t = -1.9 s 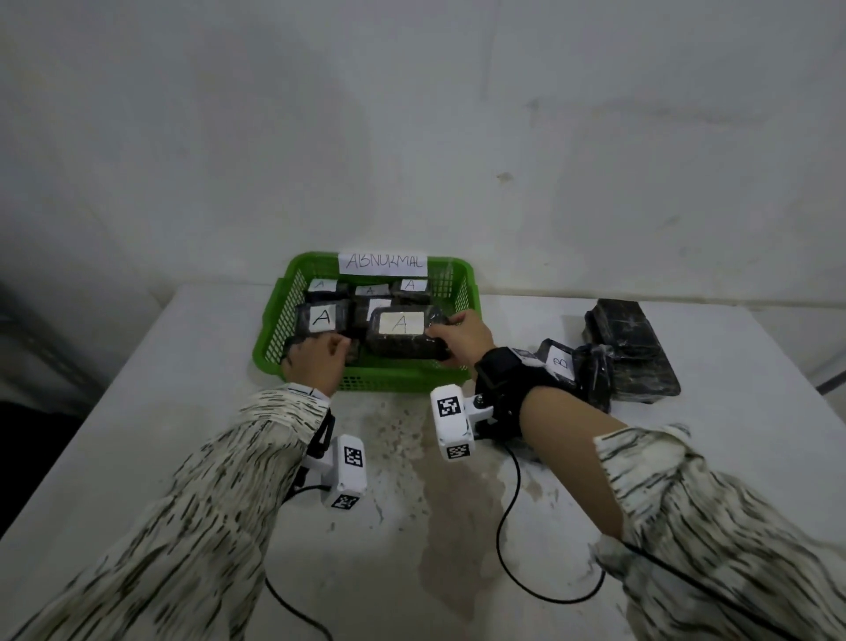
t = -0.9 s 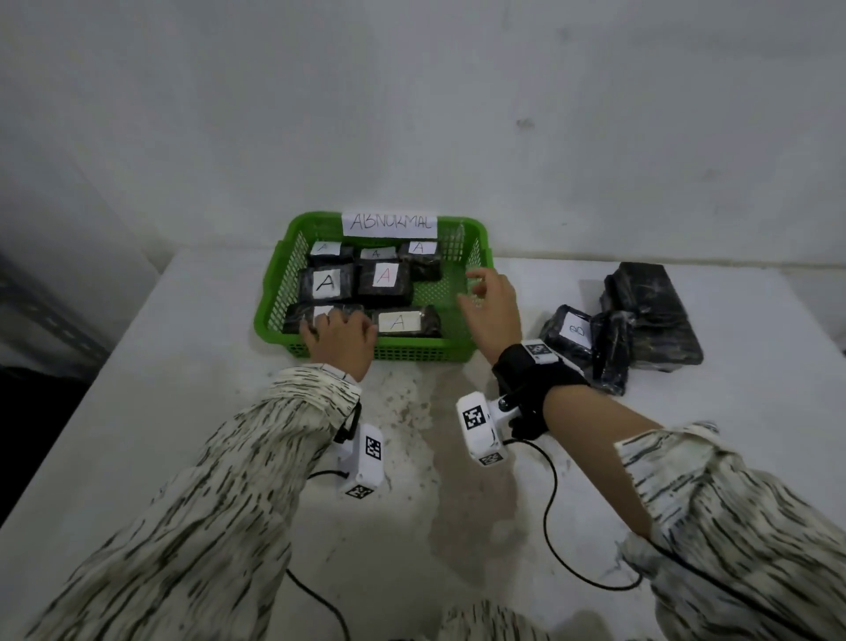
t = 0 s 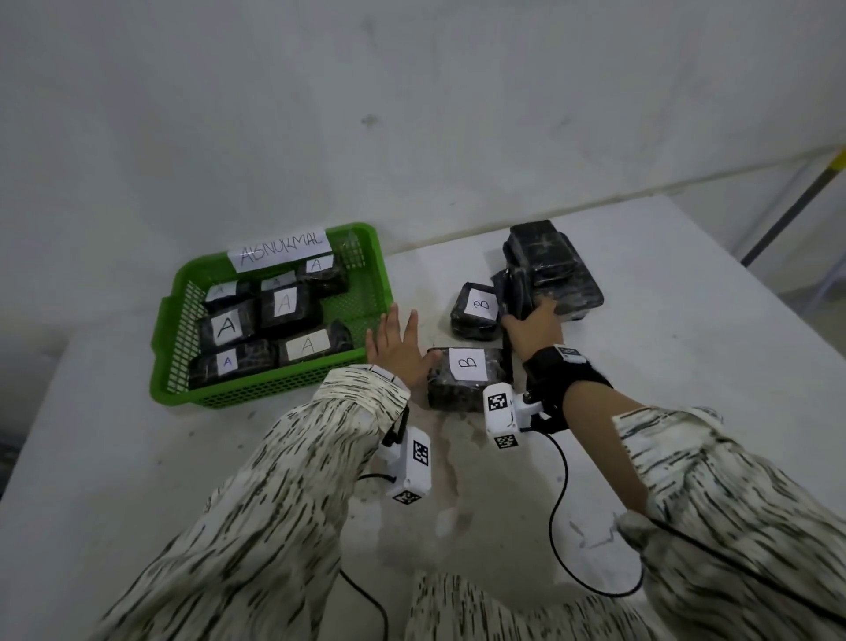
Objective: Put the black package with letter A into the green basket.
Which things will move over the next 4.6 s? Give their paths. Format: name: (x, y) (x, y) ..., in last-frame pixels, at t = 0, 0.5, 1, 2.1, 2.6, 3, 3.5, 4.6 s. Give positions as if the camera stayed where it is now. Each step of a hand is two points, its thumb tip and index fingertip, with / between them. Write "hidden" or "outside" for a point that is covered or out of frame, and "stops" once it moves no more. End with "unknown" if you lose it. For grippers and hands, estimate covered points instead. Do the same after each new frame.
slim black package with white A label: (517, 296) (422, 303) (385, 322) (389, 349) (391, 367) (393, 353) (388, 348) (383, 348)
left hand: (438, 349)/(411, 311) (395, 291)/(363, 271) (358, 317)/(340, 320) (378, 334)/(357, 298) (379, 328)/(382, 301) (366, 325)/(367, 327) (382, 317)/(361, 316) (374, 313)/(383, 318)
right hand: (505, 317)/(531, 306) (441, 302)/(429, 309) (405, 316)/(403, 304) (384, 354)/(391, 349) (384, 335)/(394, 336) (389, 331)/(412, 324) (385, 329)/(398, 312) (384, 313)/(388, 301)

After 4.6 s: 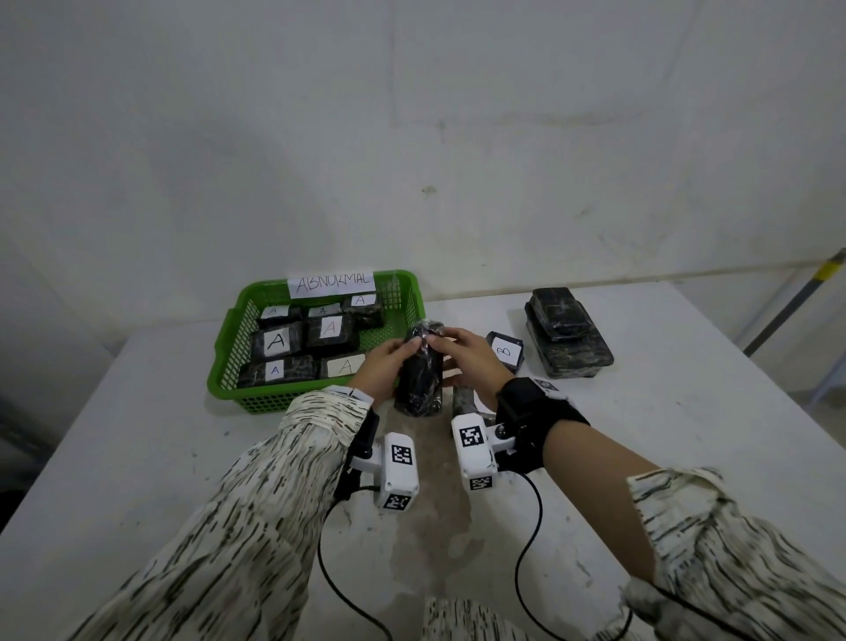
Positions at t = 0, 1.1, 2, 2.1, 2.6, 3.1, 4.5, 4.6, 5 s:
slim black package with white A label: (422, 369) (417, 361) (422, 345) (414, 338) (403, 351) (402, 346) (374, 323) stops
left hand: (418, 338)/(423, 345) (428, 347)/(419, 327) (428, 344)/(413, 311) (407, 325)/(386, 303) (386, 335)/(399, 341) (366, 315)/(380, 326) (317, 357)/(313, 389) stops
right hand: (427, 339)/(429, 331) (422, 387)/(424, 349) (438, 311)/(428, 326) (433, 320)/(422, 327) (417, 346)/(415, 338) (422, 373)/(432, 340) (389, 312)/(405, 300) (395, 311)/(409, 300) (403, 319)/(407, 307)

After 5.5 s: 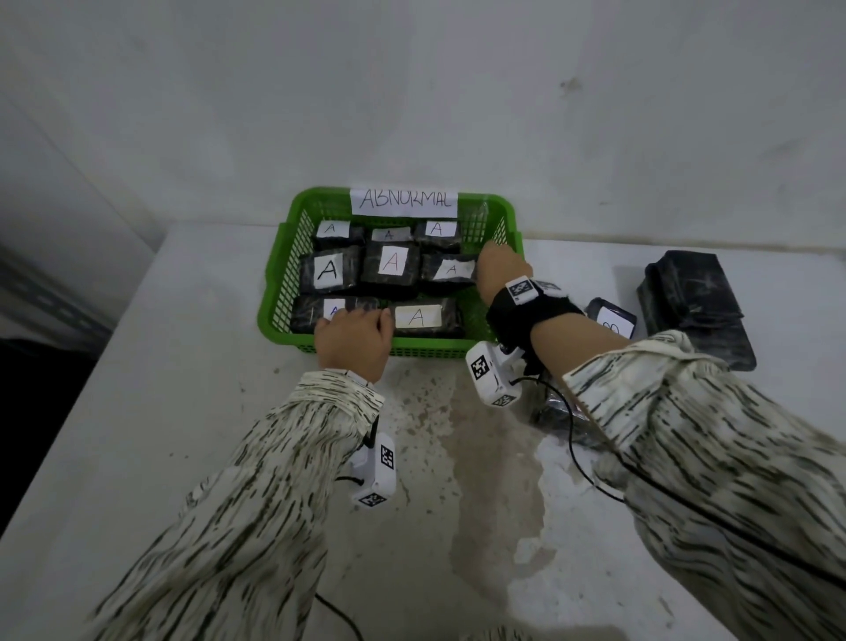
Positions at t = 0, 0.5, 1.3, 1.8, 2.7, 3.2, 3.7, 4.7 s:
wide black package with white A label: (698, 287) (698, 287) (698, 287) (698, 287) (698, 287) (696, 285) (693, 282) (535, 373)
left hand: (385, 312)/(376, 342) (388, 309)/(376, 336) (385, 310)/(375, 323) (384, 314)/(374, 333) (459, 302)/(448, 306) (544, 344)/(521, 316) (536, 354)/(516, 333) (512, 381)/(494, 364)
right hand: (492, 267)/(491, 261) (490, 275)/(488, 282) (485, 289)/(476, 269) (483, 281)/(469, 268) (554, 276)/(551, 255) (674, 315)/(701, 275) (732, 278)/(715, 269) (566, 366)/(555, 360)

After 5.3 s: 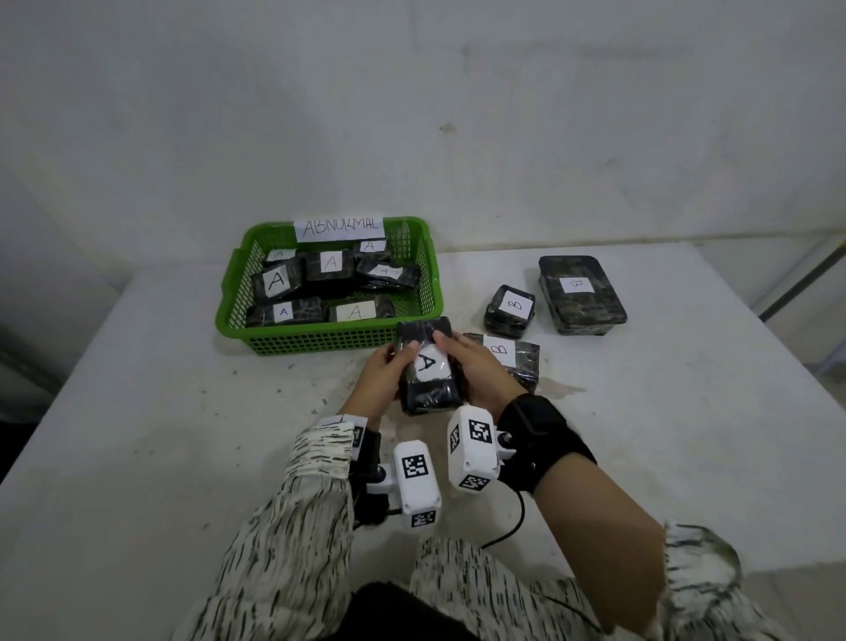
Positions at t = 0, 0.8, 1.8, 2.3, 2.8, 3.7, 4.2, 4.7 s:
wide black package with white A label: (428, 365) (419, 289) (412, 237) (422, 264) (422, 261) (421, 261) (401, 265) (419, 277)
left hand: (415, 343)/(419, 341) (412, 298)/(410, 282) (416, 217)/(402, 223) (414, 241)/(418, 225) (410, 225)/(418, 222) (413, 267)/(410, 248) (386, 257)/(391, 234) (405, 250)/(405, 245)
right hand: (433, 337)/(423, 337) (422, 313)/(431, 288) (413, 281)/(427, 232) (436, 216)/(424, 223) (418, 229)/(414, 236) (415, 287)/(426, 246) (405, 279)/(415, 233) (420, 236)/(436, 248)

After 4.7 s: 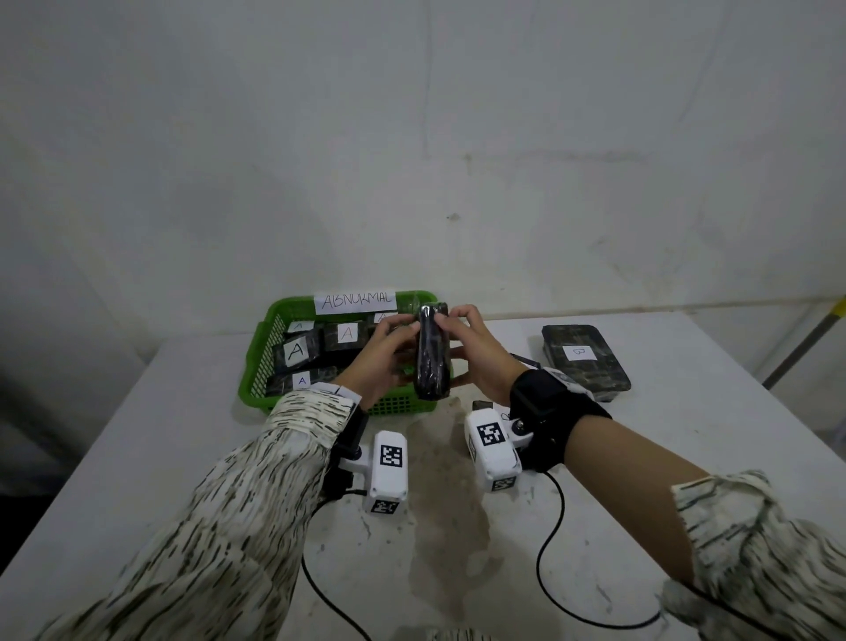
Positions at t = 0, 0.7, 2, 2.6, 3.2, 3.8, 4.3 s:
wide black package with white A label: (432, 350) (434, 345) (431, 343) (428, 349) (402, 344) (404, 334) (434, 349)
left hand: (420, 326)/(420, 321) (430, 328)/(424, 304) (415, 324)/(424, 313) (420, 318)/(416, 303) (389, 310)/(413, 327) (399, 318)/(400, 321) (418, 333)/(424, 310)
right hand: (433, 313)/(447, 324) (433, 338)/(442, 318) (444, 321)/(419, 340) (424, 331)/(428, 330) (413, 340)/(407, 305) (433, 361)/(418, 322) (441, 400)/(425, 338)

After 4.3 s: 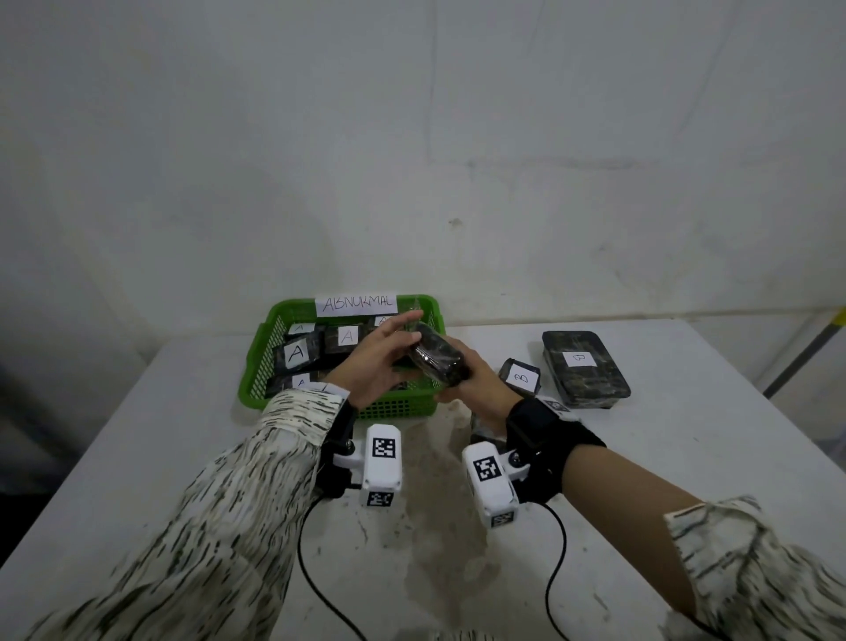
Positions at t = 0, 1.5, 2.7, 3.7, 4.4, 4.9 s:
wide black package with white A label: (434, 353) (390, 359) (383, 361) (384, 354) (382, 363) (382, 363)
left hand: (417, 337)/(424, 314) (336, 367)/(336, 374) (335, 380)/(331, 397) (335, 384)/(331, 402) (336, 383)/(339, 396) (356, 383)/(341, 403)
right hand: (440, 404)/(425, 342) (404, 343)/(408, 344) (402, 352)/(414, 352) (392, 356)/(414, 341) (388, 366)/(414, 352) (388, 366)/(419, 353)

